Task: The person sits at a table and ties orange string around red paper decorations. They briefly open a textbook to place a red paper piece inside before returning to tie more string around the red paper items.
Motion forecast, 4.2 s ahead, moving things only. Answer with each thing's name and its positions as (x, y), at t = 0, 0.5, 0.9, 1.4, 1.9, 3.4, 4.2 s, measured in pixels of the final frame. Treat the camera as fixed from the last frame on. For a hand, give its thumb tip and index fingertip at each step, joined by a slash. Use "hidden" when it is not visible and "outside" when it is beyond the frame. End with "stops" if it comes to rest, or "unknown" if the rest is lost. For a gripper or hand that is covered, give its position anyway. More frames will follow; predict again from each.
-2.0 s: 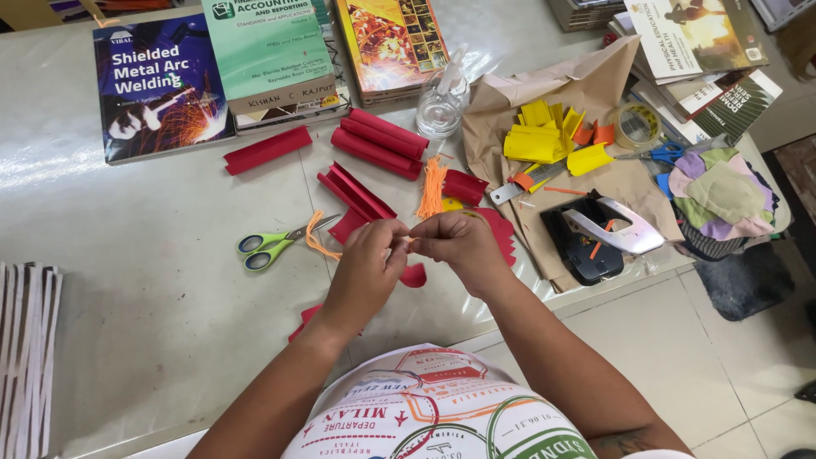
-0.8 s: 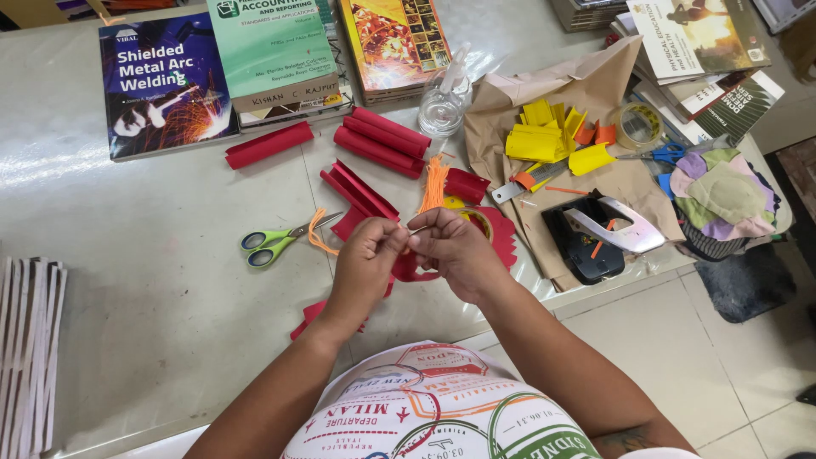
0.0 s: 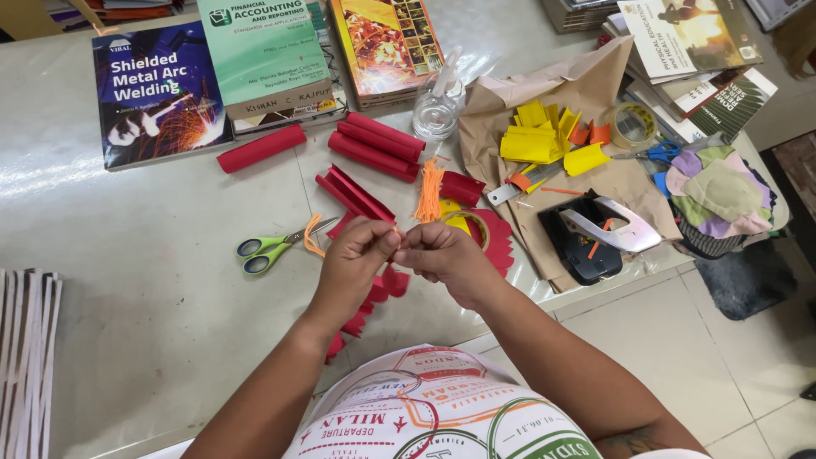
red paper cutout with jagged edge: (393, 280) (408, 276) (406, 295) (413, 304) (416, 304) (574, 203) (549, 195)
short orange string: (396, 233) (420, 242) (421, 243) (423, 247) (431, 253) hidden hidden
left hand: (393, 237)/(396, 233) (405, 252)/(402, 232) (404, 262)/(410, 248) (412, 262)/(419, 253) (415, 270)/(414, 268) (434, 279)/(427, 266) (328, 272)/(330, 269)
right hand: (401, 253)/(400, 251) (424, 221)/(429, 223) (430, 226)/(433, 228) (434, 219)/(435, 225) (454, 217)/(461, 210) (550, 184)/(559, 159) (390, 280)/(390, 270)

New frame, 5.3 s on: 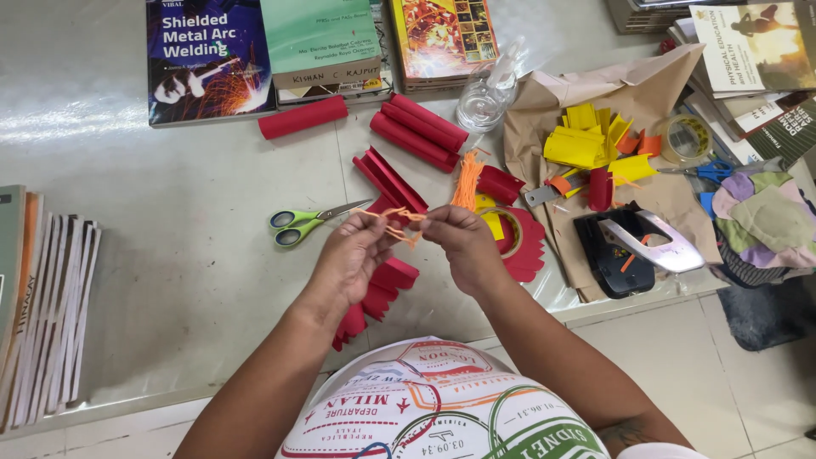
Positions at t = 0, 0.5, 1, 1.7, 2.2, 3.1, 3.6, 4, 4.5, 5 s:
red paper cutout with jagged edge: (384, 210) (384, 210) (393, 230) (429, 255) (429, 263) (431, 261) (440, 260) (437, 243) (437, 263) (429, 278)
short orange string: (399, 214) (480, 231) (446, 230) (427, 227) (422, 231) (432, 232) (435, 233) (421, 234) (435, 240) (440, 229)
short orange string: (400, 233) (360, 238) (356, 239) (349, 242) stops
left hand: (378, 218)/(379, 221) (344, 242)/(346, 235) (380, 227)/(375, 221) (426, 239)/(420, 218) (425, 239)/(425, 219) (425, 242)/(430, 221) (430, 240)/(434, 226) (409, 228)/(414, 216) (426, 241)/(428, 221) (422, 227)/(436, 224)
right hand: (430, 223)/(426, 220) (487, 200)/(486, 199) (459, 230)/(455, 227) (440, 237)/(437, 226) (433, 240)/(432, 229) (441, 229)/(442, 239) (439, 229)/(437, 238) (432, 243)/(431, 223) (430, 251)/(429, 241) (440, 238)/(438, 236)

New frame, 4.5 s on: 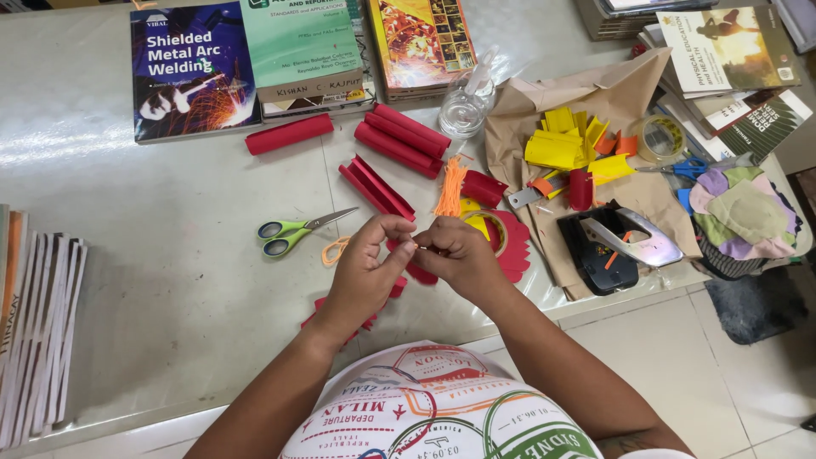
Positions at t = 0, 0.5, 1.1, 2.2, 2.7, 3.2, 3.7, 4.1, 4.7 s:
red paper cutout with jagged edge: (421, 269) (413, 284) (401, 300) (403, 286) (408, 277) (413, 274) (388, 267) (407, 279) (417, 275)
short orange string: (418, 246) (423, 235) (435, 249) (435, 224) (421, 235) (425, 230) (408, 233) (420, 233) (434, 226)
left hand: (409, 247)/(410, 228) (404, 234)/(419, 230) (428, 247)/(436, 261) (423, 239)/(417, 238) (420, 230)/(412, 231) (429, 243)/(427, 221) (387, 217)/(387, 218) (421, 236)/(423, 227) (424, 240)/(427, 227)
right hand: (414, 257)/(413, 248) (423, 245)/(422, 242) (441, 241)/(437, 244) (431, 230)/(439, 225) (425, 238)/(419, 237) (439, 228)/(427, 226) (436, 236)/(432, 227) (420, 249)/(414, 223) (434, 235)/(438, 228)

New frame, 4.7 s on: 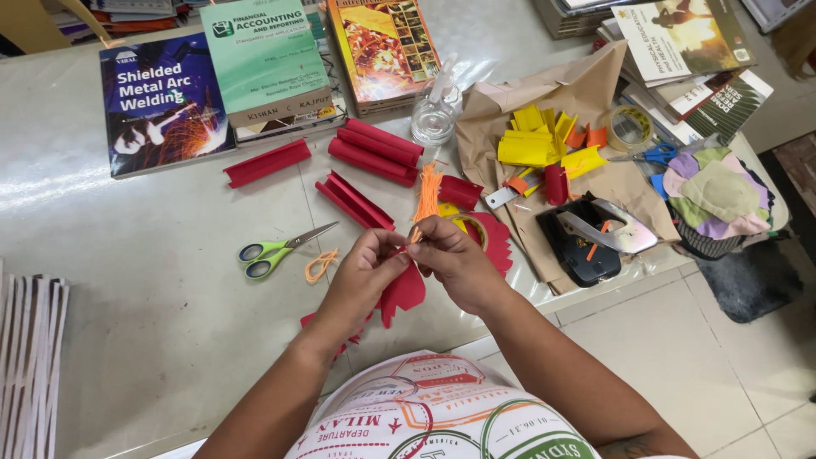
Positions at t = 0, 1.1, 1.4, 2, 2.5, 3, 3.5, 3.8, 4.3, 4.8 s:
red paper cutout with jagged edge: (402, 289) (394, 285) (420, 291) (521, 275) (568, 198) (553, 188) stops
short orange string: (413, 240) (411, 255) (438, 259) (536, 245) (579, 182) hidden hidden hidden hidden hidden
short orange string: (320, 266) (320, 266) (320, 266) (320, 266) (320, 266) (320, 266) (331, 271) (348, 267) (354, 265) (392, 264)
left hand: (404, 255)/(407, 241) (396, 250)/(398, 250) (427, 258)/(427, 258) (533, 246)/(529, 243) (523, 258)/(514, 248) (402, 250)/(396, 243) (323, 288)/(321, 288) (336, 273)/(331, 271) (342, 275)/(345, 275) (352, 283)/(355, 268)
right hand: (414, 249)/(417, 241) (422, 263)/(415, 251) (447, 261)/(441, 228) (534, 255)/(524, 237) (575, 192)/(577, 181) (491, 212)/(491, 185) (376, 285)/(367, 267) (349, 285)/(336, 257) (363, 259)/(360, 265) (391, 233)/(379, 237)

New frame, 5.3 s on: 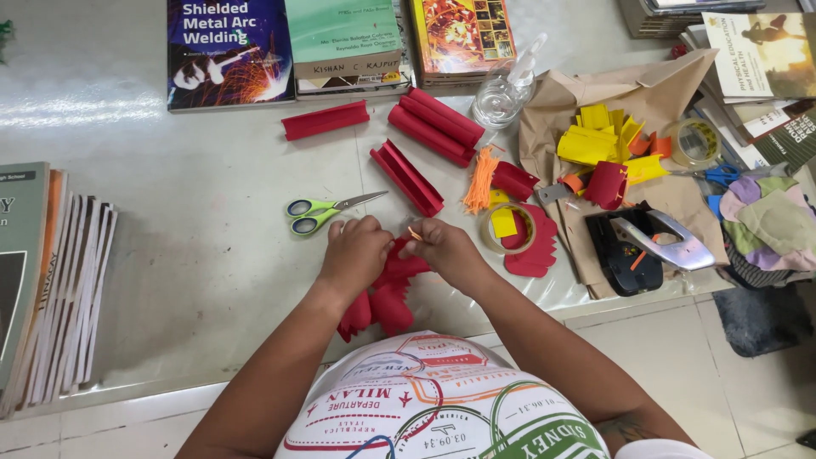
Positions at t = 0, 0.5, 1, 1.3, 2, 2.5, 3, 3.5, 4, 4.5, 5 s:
red paper cutout with jagged edge: (403, 261) (406, 231) (413, 232) (411, 232) (382, 206) stops
red paper cutout with jagged edge: (391, 289) (391, 289) (391, 289) (391, 289) (389, 272) (392, 270) (400, 258) (411, 257) (424, 248) (427, 255) (429, 268)
short orange string: (414, 233) (421, 234) (417, 222) (413, 230) (418, 236) (418, 238) (416, 236) (411, 230) (421, 238) (421, 230) (429, 246)
left hand: (384, 248)/(388, 245) (398, 234)/(396, 227) (407, 232)/(407, 224) (406, 233)/(410, 222) (392, 250)/(369, 233) (391, 252)/(368, 236) (392, 245)/(387, 245) (400, 231)/(396, 241) (417, 243)/(412, 238) (413, 231)/(417, 222) (425, 243)/(430, 239)
right hand: (408, 246)/(405, 240) (418, 242)/(407, 225) (420, 231)/(421, 230) (419, 236)/(422, 240) (425, 243)/(421, 248) (425, 246)/(422, 250) (422, 245)/(419, 252) (418, 237)/(417, 243) (425, 234)/(423, 244) (427, 233)/(424, 246) (434, 245)/(430, 255)

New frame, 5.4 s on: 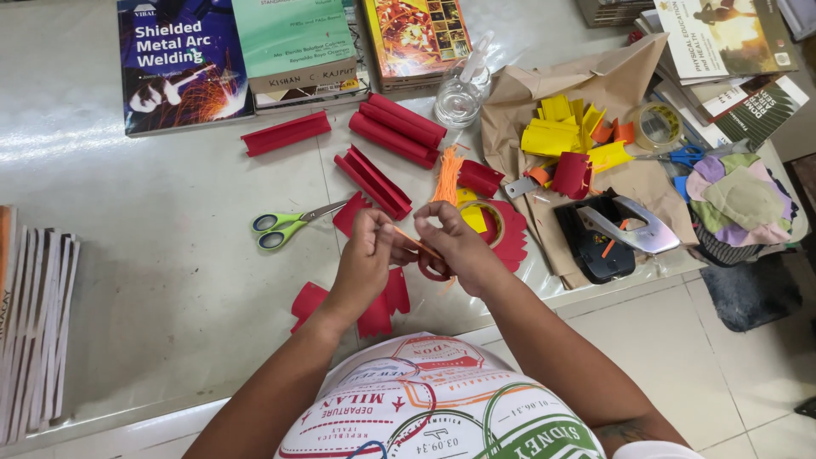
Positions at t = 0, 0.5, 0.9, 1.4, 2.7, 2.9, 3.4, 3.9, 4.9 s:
red paper cutout with jagged edge: (432, 264) (416, 253) (417, 268) (408, 258) (405, 288) (407, 287) (411, 284) (416, 279) (417, 286)
short orange string: (411, 238) (411, 215) (417, 223) (410, 245) (427, 231) (420, 238) (419, 241) (419, 244) (424, 239)
left hand: (389, 224)/(390, 226) (428, 263)/(403, 212) (410, 257)/(415, 213) (400, 242)/(403, 236) (416, 251)/(408, 249) (416, 249)/(409, 245) (415, 236)/(409, 237) (415, 244)/(412, 242) (418, 236)/(418, 230)
right hand: (416, 226)/(415, 231) (410, 228)/(404, 236) (419, 215)/(411, 230) (427, 218)/(420, 224) (421, 241)/(423, 237) (422, 233)/(429, 228) (421, 245)/(416, 236) (421, 243)/(416, 241) (435, 231)/(427, 231)

